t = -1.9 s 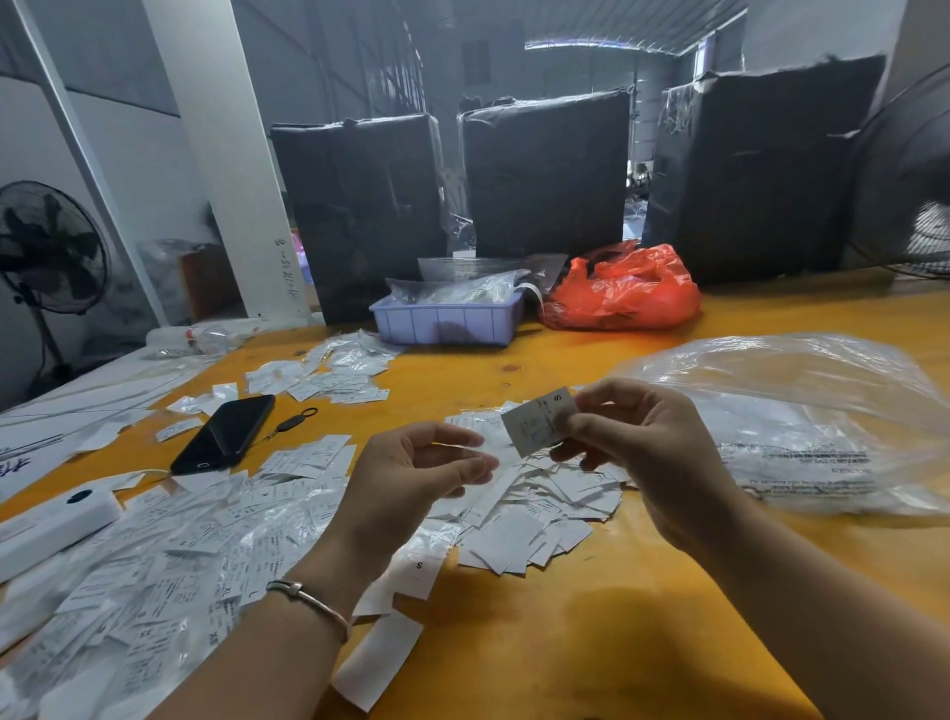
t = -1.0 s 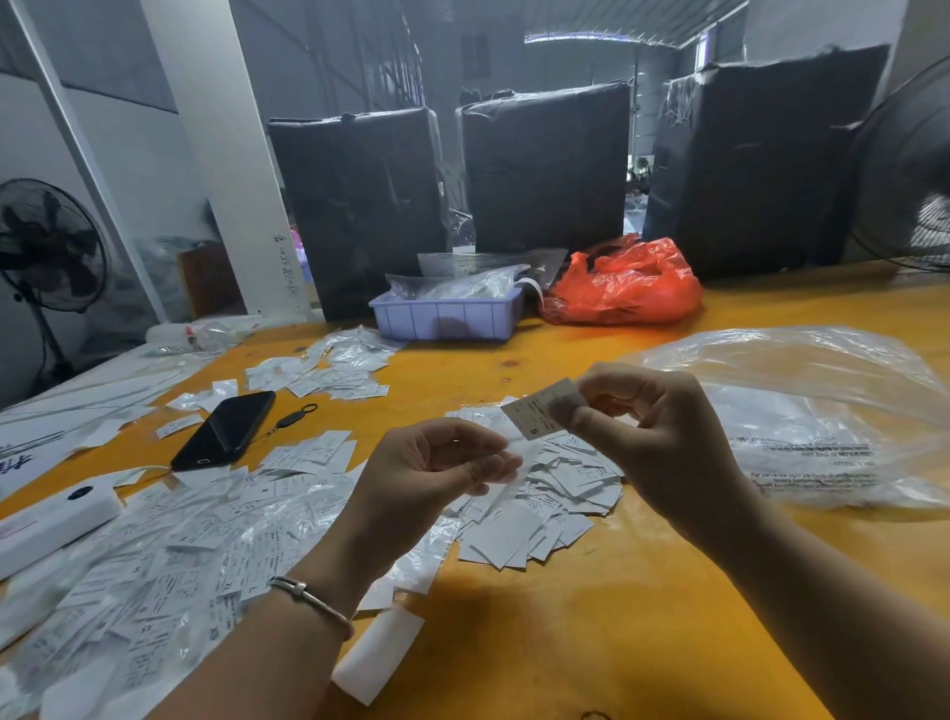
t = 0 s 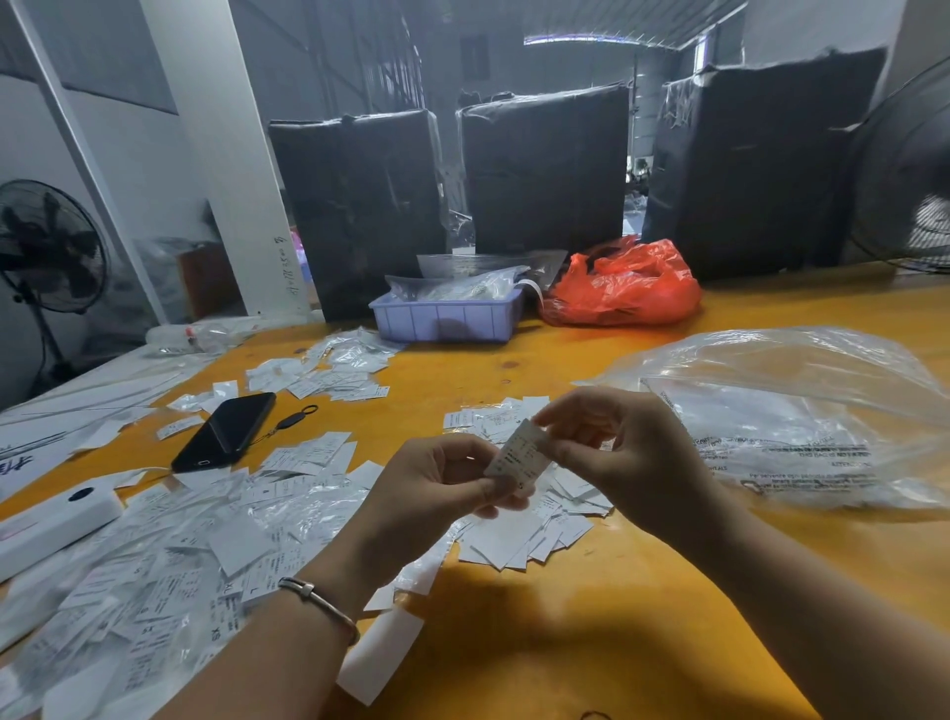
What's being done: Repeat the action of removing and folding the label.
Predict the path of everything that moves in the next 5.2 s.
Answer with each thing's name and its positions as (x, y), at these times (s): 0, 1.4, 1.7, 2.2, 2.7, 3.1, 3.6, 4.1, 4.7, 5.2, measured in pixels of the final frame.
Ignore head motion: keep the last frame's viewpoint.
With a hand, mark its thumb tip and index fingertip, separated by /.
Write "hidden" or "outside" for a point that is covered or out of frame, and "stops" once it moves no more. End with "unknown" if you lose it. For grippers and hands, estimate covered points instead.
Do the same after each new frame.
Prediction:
white printed label: hidden (523, 537) (505, 495) (509, 472) (511, 492) (511, 483) (518, 478) (527, 498) (517, 477) (578, 429)
small clear plastic pouch: hidden hidden hidden hidden hidden (703, 388) (554, 446) (546, 466) (516, 472) (497, 446)
left hand: (514, 484)/(518, 472) (405, 467)/(386, 495) (441, 471)/(455, 475) (500, 481)/(502, 475) (498, 487)/(512, 489) (498, 483)/(509, 486) (509, 487)/(512, 487) (513, 499)/(525, 500) (511, 477)/(518, 467) (507, 465)/(485, 407)
right hand: (537, 444)/(532, 424) (480, 555)/(496, 533) (515, 491)/(511, 503) (579, 427)/(581, 436) (698, 430)/(712, 424) (695, 381)/(699, 403) (565, 455)/(561, 476) (543, 447)/(532, 457) (516, 467)/(529, 460) (571, 416)/(562, 349)

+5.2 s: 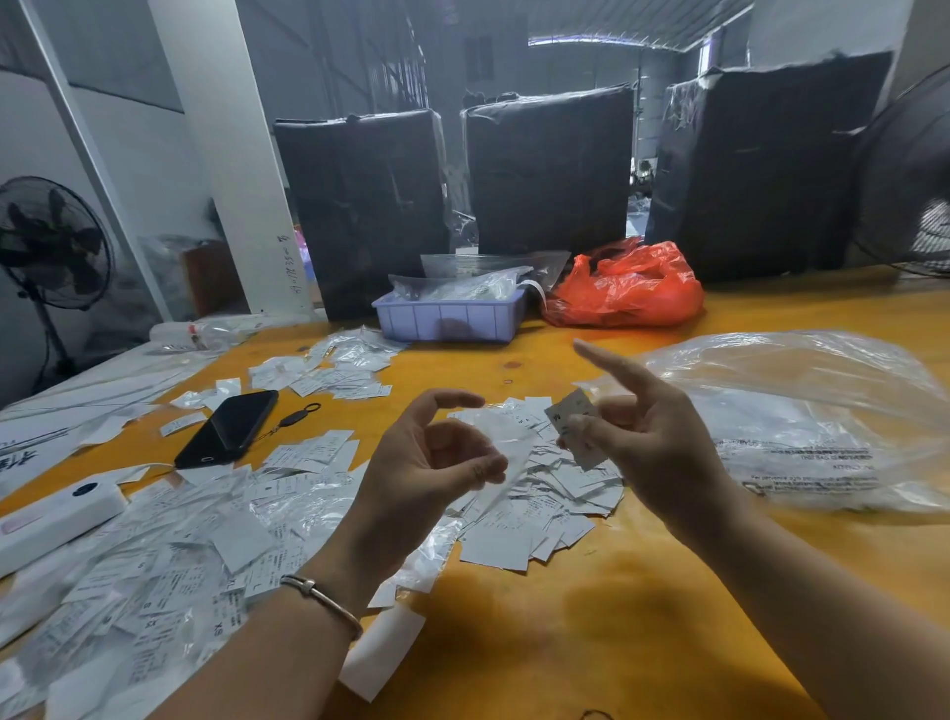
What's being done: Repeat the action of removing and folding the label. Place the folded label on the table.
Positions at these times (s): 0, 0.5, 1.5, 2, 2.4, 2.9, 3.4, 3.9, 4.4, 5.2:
white printed label: (580, 429) (548, 440) (543, 425) (558, 447) (544, 463) (527, 457) (521, 468) (523, 481) (519, 517) (514, 510)
small clear plastic pouch: (500, 445) (516, 467) (526, 472) (529, 481) (531, 481) (519, 471) (517, 475) (520, 487) (520, 512) (514, 498)
left hand: (510, 464)/(488, 406) (521, 477)/(522, 472) (524, 488)/(525, 488) (525, 488)/(527, 494) (530, 482)/(532, 494) (524, 478)/(533, 480) (524, 485)/(533, 484) (536, 501)/(536, 486) (542, 515)/(538, 478) (519, 476)/(524, 459)
right hand: (573, 416)/(566, 349) (530, 463)/(530, 462) (551, 423)/(553, 427) (569, 445)/(563, 452) (547, 464)/(537, 448) (545, 460)/(547, 434) (548, 445)/(532, 424) (550, 453)/(528, 441) (532, 474)/(518, 465) (549, 472)/(531, 458)

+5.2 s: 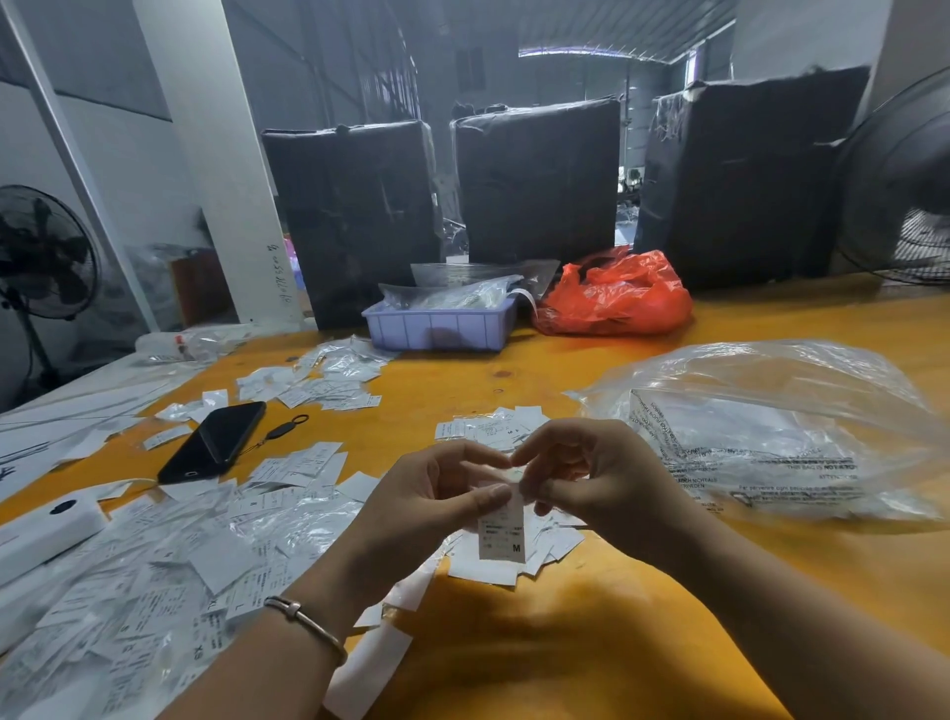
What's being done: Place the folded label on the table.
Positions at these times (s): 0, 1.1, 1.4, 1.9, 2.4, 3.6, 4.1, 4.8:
white printed label: (478, 564) (478, 564) (478, 564) (478, 564) (478, 564) (482, 561) (487, 559) (521, 442)
small clear plastic pouch: hidden hidden hidden (673, 414) (578, 414) (460, 454) (465, 458) (483, 456)
left hand: (507, 490)/(512, 472) (375, 472)/(380, 486) (398, 464)/(404, 469) (420, 462)/(434, 463) (444, 457)/(450, 453) (452, 474)/(449, 467) (464, 472)/(469, 469) (476, 466)/(479, 458)
right hand: (537, 485)/(518, 471) (702, 438)/(700, 437) (706, 424)/(691, 430) (661, 431)/(661, 420) (596, 418)/(585, 405) (481, 567)/(486, 543) (492, 572)/(503, 548) (551, 451)/(548, 432)

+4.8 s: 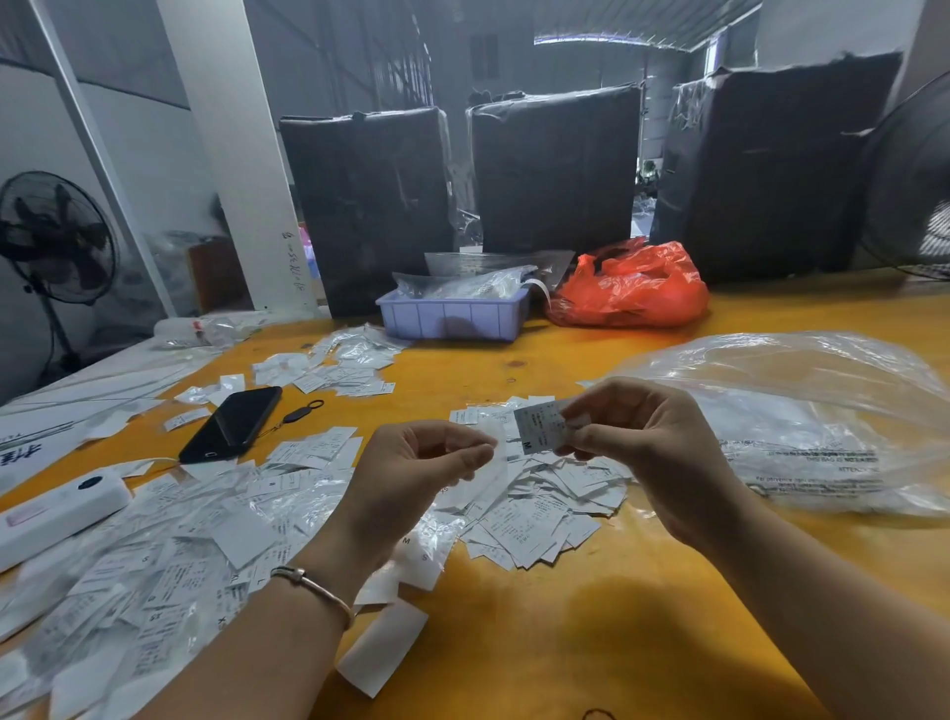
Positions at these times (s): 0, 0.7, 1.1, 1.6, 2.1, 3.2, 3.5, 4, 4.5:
white printed label: (542, 426) (535, 419) (540, 424) (536, 452) (522, 484) (483, 486) (443, 487) hidden hidden
small clear plastic pouch: (500, 441) (516, 459) (517, 460) (518, 462) (519, 486) (484, 486) (443, 487) hidden hidden
small clear plastic pouch: hidden hidden hidden hidden hidden hidden (651, 488) (612, 545) (603, 559)
left hand: (493, 451)/(496, 444) (519, 473)/(517, 468) (518, 473)/(516, 464) (518, 476)/(518, 480) (520, 497)/(520, 497) (504, 459)/(495, 457) (460, 452)/(467, 450) (364, 470)/(385, 481) (415, 462)/(432, 458)
right hand: (568, 437)/(566, 418) (543, 429)/(542, 374) (551, 428)/(544, 387) (563, 444)/(553, 439) (549, 477)/(536, 473) (568, 440)/(558, 438) (662, 421)/(652, 416) (684, 417)/(680, 427) (579, 574)/(598, 537)

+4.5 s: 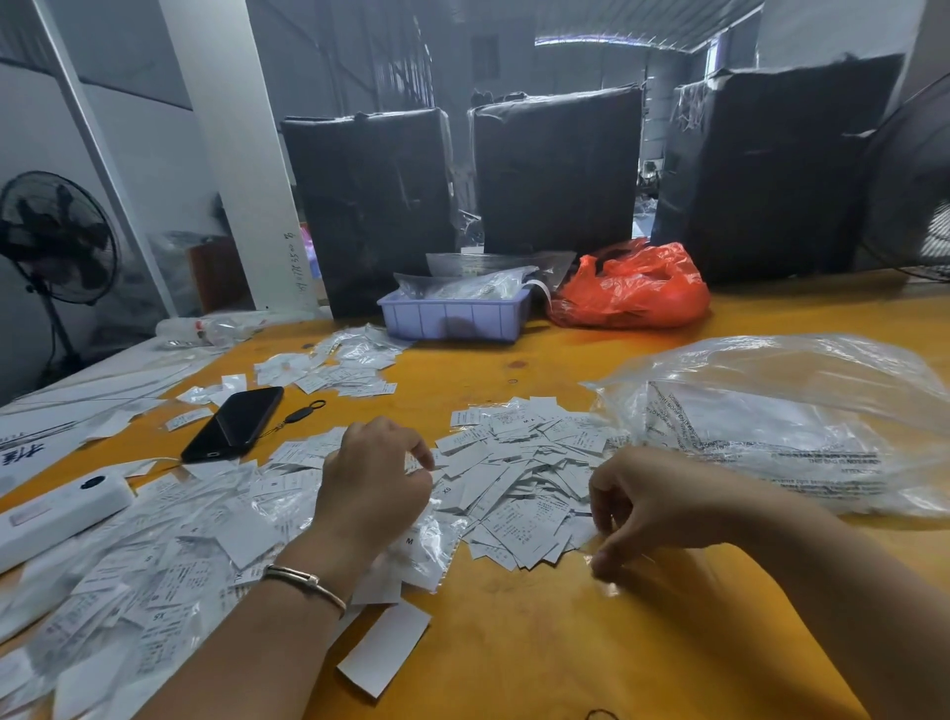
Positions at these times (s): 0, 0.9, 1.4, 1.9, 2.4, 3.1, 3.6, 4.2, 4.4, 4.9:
white printed label: hidden (598, 483) (569, 460) (576, 432) (577, 442) (537, 492) (562, 404) (550, 433) (546, 453) (534, 452)
small clear plastic pouch: (606, 560) (484, 441) (485, 451) (492, 463) (512, 459) (517, 438) (515, 455) (520, 462) stops
white printed XL label: hidden hidden hidden (595, 465) (596, 496) stops
left hand: (417, 463)/(434, 459) (493, 464)/(476, 457) (490, 449)/(495, 470) (495, 469)/(487, 465) (498, 469)/(494, 454) (519, 454)/(522, 449) (522, 477)/(517, 474) (525, 482)/(523, 476) (529, 484)/(527, 479) (526, 476)/(524, 477)
right hand: (581, 575)/(601, 537) (564, 484)/(569, 467) (583, 445)/(578, 449) (594, 414)/(589, 422) (601, 424)/(566, 403) (531, 464)/(525, 476) (563, 399)/(567, 341) (551, 432)/(551, 413) (550, 440)/(544, 427) (553, 434)/(541, 416)

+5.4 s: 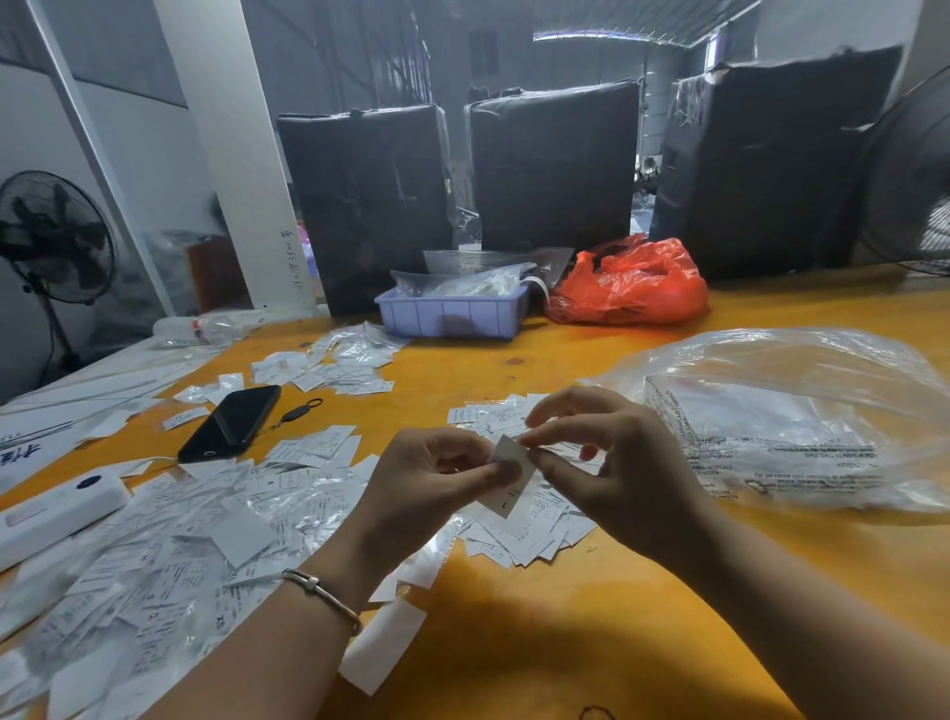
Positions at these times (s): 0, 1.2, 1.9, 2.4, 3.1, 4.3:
white printed XL label: (589, 493) (589, 493) (589, 493) (593, 480) (593, 418) (551, 391)
small clear plastic pouch: hidden hidden (524, 459) (482, 445) (483, 441) (511, 458)
left hand: (515, 466)/(517, 466) (437, 455)/(446, 461) (517, 487)/(521, 479) (496, 447)/(493, 468) (480, 453)/(468, 450) (502, 464)/(509, 450)
right hand: (526, 451)/(516, 439) (737, 391)/(725, 402) (549, 466)/(545, 450) (585, 460)/(591, 469) (577, 432)/(567, 413) (568, 388)/(572, 403)

